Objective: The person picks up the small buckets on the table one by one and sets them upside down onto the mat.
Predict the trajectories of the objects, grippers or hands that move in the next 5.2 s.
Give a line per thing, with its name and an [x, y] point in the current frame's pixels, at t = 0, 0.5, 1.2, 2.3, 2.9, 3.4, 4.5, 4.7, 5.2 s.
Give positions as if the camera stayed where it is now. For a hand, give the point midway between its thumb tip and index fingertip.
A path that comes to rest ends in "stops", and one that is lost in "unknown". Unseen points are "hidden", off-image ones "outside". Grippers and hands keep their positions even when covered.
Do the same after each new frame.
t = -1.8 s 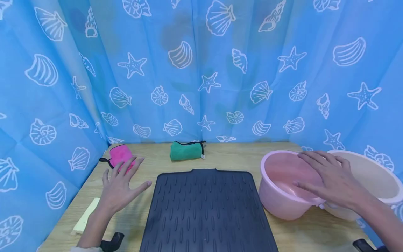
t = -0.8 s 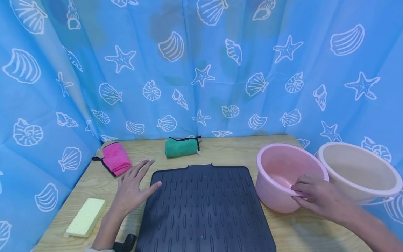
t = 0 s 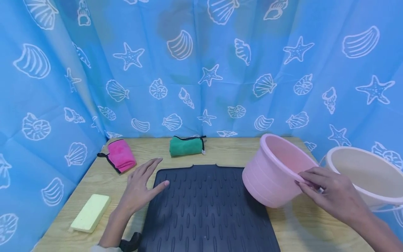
pink plastic bucket: [278, 171] [266, 165] [253, 159] [232, 156] [214, 154] [200, 154] [166, 163] [155, 166] [132, 168]
left hand: [169, 168] [172, 167] [182, 164] [195, 158] [191, 156] [182, 153] [147, 160] [138, 162] [114, 163]
right hand: [297, 180] [289, 173] [278, 167] [260, 161] [243, 158] [230, 159] [240, 190] [242, 200] [245, 215]

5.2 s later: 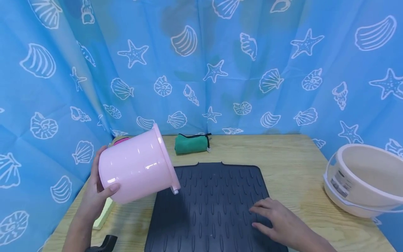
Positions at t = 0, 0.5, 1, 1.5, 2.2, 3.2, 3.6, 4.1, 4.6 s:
pink plastic bucket: [138, 167] [122, 170] [114, 170] [120, 169] [131, 169] [143, 169] [146, 169] [151, 168] [156, 168]
left hand: [120, 162] [105, 164] [99, 163] [105, 160] [117, 157] [133, 154] [135, 153] [143, 150] [149, 148]
right hand: [251, 215] [251, 225] stops

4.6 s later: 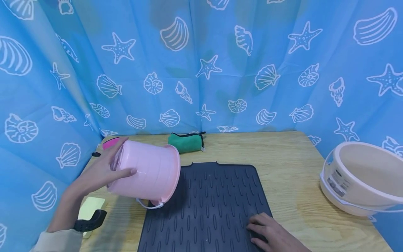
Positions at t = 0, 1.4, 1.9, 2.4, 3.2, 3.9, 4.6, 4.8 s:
pink plastic bucket: [146, 172] [157, 171] [162, 172] [165, 172] [169, 174] [173, 175] [176, 175] [177, 175]
left hand: [138, 150] [155, 148] [161, 148] [166, 148] [176, 149] [182, 151] [189, 153] [190, 154]

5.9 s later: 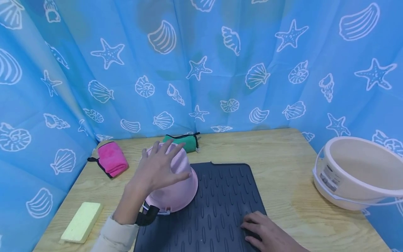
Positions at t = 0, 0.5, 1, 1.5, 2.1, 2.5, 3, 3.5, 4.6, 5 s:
left hand: [191, 156] [208, 168] [219, 187] [223, 205] [222, 220] [222, 221] [222, 222] [223, 222] [222, 221] [220, 220]
right hand: [243, 228] [244, 229] [244, 229] [244, 228] [244, 226] [266, 196] [314, 171] [341, 171] [375, 187] [371, 184]

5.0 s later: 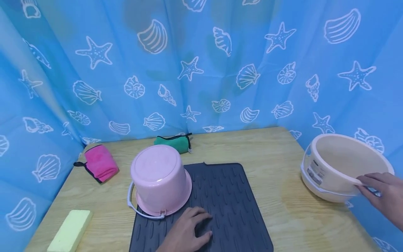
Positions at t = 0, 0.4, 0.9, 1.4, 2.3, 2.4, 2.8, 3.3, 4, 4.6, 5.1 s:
beige plastic bucket: [345, 168] [333, 164] [310, 158] [291, 156] [267, 153] [264, 153] [252, 152] [242, 153] [237, 154] [235, 153] [231, 152]
left hand: [215, 220] [214, 220] [215, 219] [214, 219] [214, 219] [214, 218] [213, 217] [212, 204] [211, 156] [213, 152] [211, 147]
right hand: [355, 179] [344, 175] [325, 170] [308, 169] [288, 162] [287, 162] [279, 159] [270, 157] [265, 156] [263, 156] [260, 162]

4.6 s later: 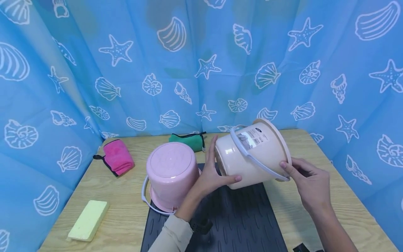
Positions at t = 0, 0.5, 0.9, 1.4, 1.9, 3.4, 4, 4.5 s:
beige plastic bucket: [253, 155] [248, 153] [249, 153] [245, 155] [244, 157] [236, 169] stops
left hand: [229, 152] [227, 147] [230, 146] [230, 145] [232, 145] [242, 152] [245, 153] [252, 154]
right hand: [282, 159] [279, 165] [283, 175] [270, 201] [261, 232] [257, 237] stops

